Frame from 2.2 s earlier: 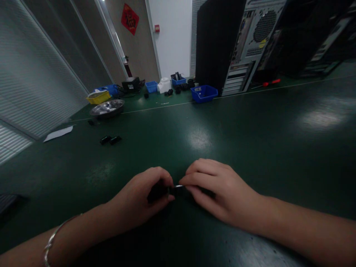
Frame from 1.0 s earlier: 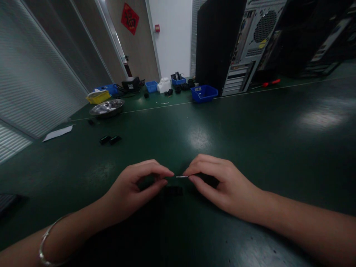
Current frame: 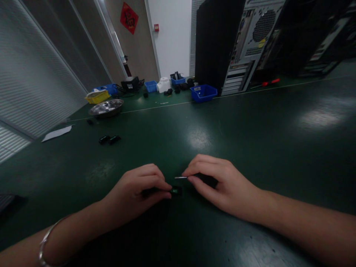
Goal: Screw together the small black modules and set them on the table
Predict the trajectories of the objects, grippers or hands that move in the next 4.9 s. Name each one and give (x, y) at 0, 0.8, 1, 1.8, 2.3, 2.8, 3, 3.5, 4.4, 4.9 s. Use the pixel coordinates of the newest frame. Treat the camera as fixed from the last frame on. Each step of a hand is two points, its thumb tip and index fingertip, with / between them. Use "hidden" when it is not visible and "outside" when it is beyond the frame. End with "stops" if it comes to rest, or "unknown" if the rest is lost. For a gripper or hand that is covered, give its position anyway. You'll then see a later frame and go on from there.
small black-handled screwdriver: (185, 177) (185, 180) (185, 182) (183, 195) (183, 192) (183, 191) (183, 192) (183, 192) (183, 184) (184, 185)
small black module: (175, 191) (174, 191) (174, 191) (171, 191) (134, 143) (124, 139) stops
small black module: (105, 139) (105, 139) (105, 139) (105, 139) (105, 139) (102, 140) (101, 140) (100, 140) (172, 190) (172, 188)
tiny green circuit board: (174, 191) (174, 191) (174, 191) (172, 190) (133, 142) hidden hidden hidden hidden hidden
left hand: (168, 192)/(173, 193) (168, 197)/(173, 199) (169, 197)/(172, 200) (167, 197)/(173, 190) (134, 146)/(134, 140) (124, 142)/(123, 138) (121, 140)/(119, 136) (106, 141)/(105, 136) (167, 198)/(175, 191) (167, 195)/(173, 188)
right hand: (191, 178)/(183, 182) (190, 180)/(182, 184) (190, 182)/(181, 186) (188, 197)/(179, 199) (188, 192)/(178, 192) (188, 192)/(178, 194) (189, 193)/(178, 193) (188, 193)/(178, 193) (189, 184)/(180, 187) (191, 185)/(184, 189)

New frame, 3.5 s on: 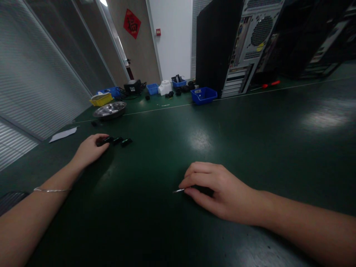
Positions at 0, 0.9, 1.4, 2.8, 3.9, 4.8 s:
small black-handled screwdriver: (183, 190) (183, 183) (184, 184) (187, 180) (185, 185) (184, 182)
small black module: (105, 141) (172, 186) (171, 184) (150, 195) (129, 221) (129, 205)
left hand: (110, 143)/(109, 138) (168, 196)/(175, 189) (168, 193)/(174, 187) (167, 191)/(173, 175) (164, 193)/(169, 191) (160, 186)/(163, 189)
right hand: (187, 191)/(178, 191) (188, 182)/(180, 186) (191, 184)/(184, 188) (187, 183)/(179, 185) (185, 186)/(179, 192) (186, 183)/(181, 188)

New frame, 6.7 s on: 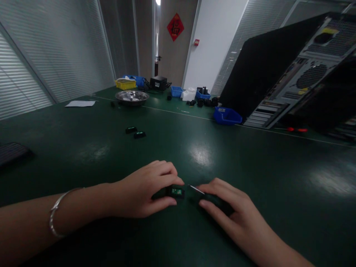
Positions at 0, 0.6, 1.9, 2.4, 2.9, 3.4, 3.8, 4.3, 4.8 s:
small black-handled screwdriver: (205, 194) (197, 198) (200, 201) (198, 203) (198, 203) (199, 204) (199, 203) (205, 198) (205, 198)
small black module: (176, 192) (175, 190) (177, 193) (178, 193) (178, 193) (180, 194) (180, 194) (176, 190) (173, 201)
left hand: (172, 201)/(185, 190) (174, 198)/(182, 192) (179, 204)/(186, 197) (181, 203)/(186, 196) (182, 203)/(186, 198) (183, 204)/(185, 198) (184, 204)/(185, 198) (177, 197)/(182, 193) (175, 188)/(184, 195)
right hand: (202, 200)/(193, 196) (202, 207)/(188, 198) (203, 208)/(188, 197) (201, 209)/(183, 193) (200, 209)/(183, 194) (199, 208)/(183, 192) (200, 211)/(183, 194) (203, 205)/(188, 194) (203, 206)/(189, 194)

